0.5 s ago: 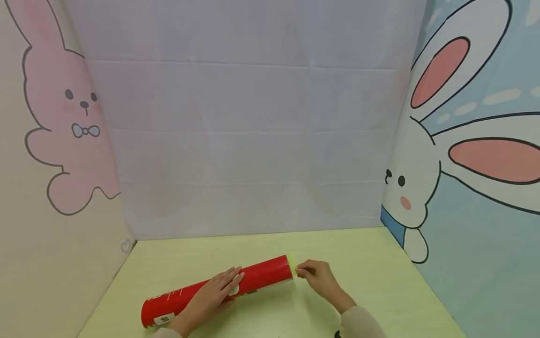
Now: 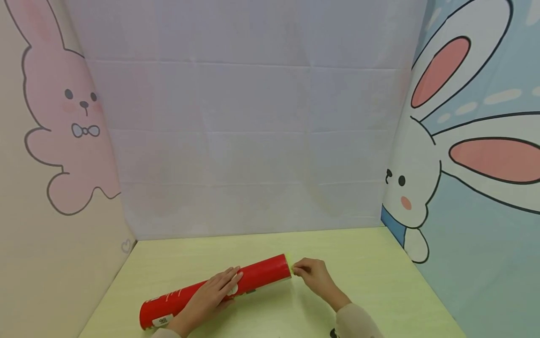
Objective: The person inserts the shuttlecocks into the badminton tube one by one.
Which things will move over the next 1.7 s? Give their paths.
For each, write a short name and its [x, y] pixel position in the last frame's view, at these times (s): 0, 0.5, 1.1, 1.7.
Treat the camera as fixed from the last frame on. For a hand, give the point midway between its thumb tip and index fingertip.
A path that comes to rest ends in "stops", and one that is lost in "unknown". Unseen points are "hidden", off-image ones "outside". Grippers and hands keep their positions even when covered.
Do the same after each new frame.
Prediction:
red badminton tube: [215, 291] [217, 293] [208, 289] [194, 289]
left hand: [236, 290] [237, 292] [230, 286] [219, 280]
right hand: [291, 270] [286, 273] [299, 270] [314, 274]

